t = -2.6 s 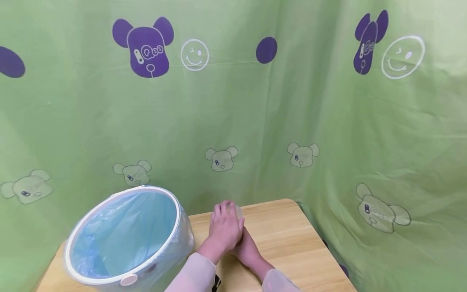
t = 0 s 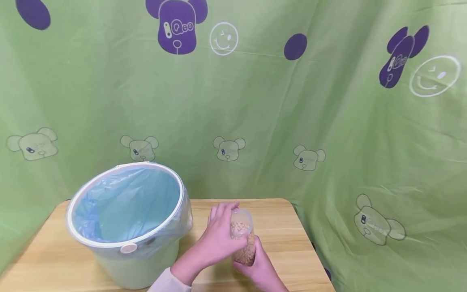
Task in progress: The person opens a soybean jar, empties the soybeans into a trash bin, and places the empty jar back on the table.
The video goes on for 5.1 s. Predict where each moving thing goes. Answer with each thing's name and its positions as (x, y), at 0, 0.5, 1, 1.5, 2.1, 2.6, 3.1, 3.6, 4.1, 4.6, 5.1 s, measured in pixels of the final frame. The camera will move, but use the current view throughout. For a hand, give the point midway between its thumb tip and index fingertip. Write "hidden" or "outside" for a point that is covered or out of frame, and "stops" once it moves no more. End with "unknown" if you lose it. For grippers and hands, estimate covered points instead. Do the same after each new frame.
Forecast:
clear plastic jar: (243, 241) (242, 243) (243, 243) (248, 259) (241, 280) (239, 261) (245, 251) (261, 244) (264, 245) (265, 245) (261, 236)
clear round jar lid: (240, 221) (236, 223) (238, 222) (253, 227) (243, 257) (237, 228) (230, 210) (220, 230) (211, 264) (207, 273) (203, 273)
soybeans: (244, 246) (243, 247) (244, 248) (247, 265) (241, 285) (240, 267) (245, 255) (261, 247) (263, 248) (264, 249) (260, 239)
left hand: (255, 217) (255, 218) (250, 208) (257, 214) (262, 259) (259, 229) (247, 203) (234, 221) (225, 259) (222, 268) (229, 271)
right hand: (250, 245) (251, 248) (252, 249) (251, 266) outside (246, 265) (254, 254) (266, 249) (269, 250) (269, 249) (263, 240)

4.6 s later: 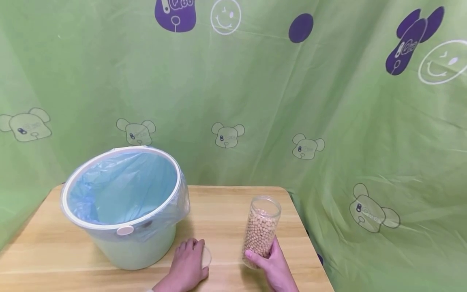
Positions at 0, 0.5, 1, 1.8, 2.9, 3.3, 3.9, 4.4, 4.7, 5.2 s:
clear plastic jar: (261, 232) (258, 223) (246, 198) (209, 195) (194, 192) (196, 188) (193, 185) (191, 183) stops
soybeans: (260, 235) (257, 226) (245, 203) (209, 199) (197, 197) (199, 191) (196, 187) (195, 185) stops
left hand: (219, 253) (226, 255) (214, 239) (110, 180) stops
right hand: (265, 235) (260, 227) (251, 205) (221, 203) (214, 199) (221, 196) (223, 190) (227, 185) (227, 184) (226, 181)

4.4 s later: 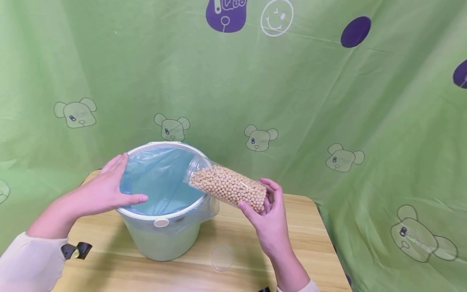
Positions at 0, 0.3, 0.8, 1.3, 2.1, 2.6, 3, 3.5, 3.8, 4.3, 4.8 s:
clear plastic jar: (226, 185) (224, 184) (224, 183) (223, 181) (223, 180) (221, 179) (220, 179) (219, 178) (219, 178) stops
soybeans: (229, 187) (228, 186) (228, 185) (227, 184) (226, 182) (224, 181) (223, 180) (222, 179) (221, 179) (220, 180) (217, 181)
right hand: (262, 191) (262, 190) (262, 187) (262, 184) (263, 180) (263, 180) (262, 178) (261, 175) (261, 174) (260, 171) (257, 169)

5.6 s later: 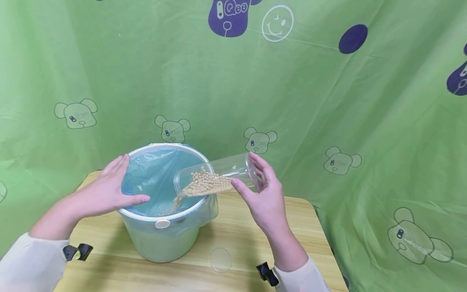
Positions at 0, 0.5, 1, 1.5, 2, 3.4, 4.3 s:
clear plastic jar: (217, 175) (218, 174) (217, 171) (218, 160) (213, 162) (237, 178) hidden
soybeans: (207, 185) (206, 186) (201, 187) (187, 172) (161, 213) hidden hidden
right hand: (253, 165) (250, 162) (246, 159) (256, 150) (255, 149) (269, 188) unknown

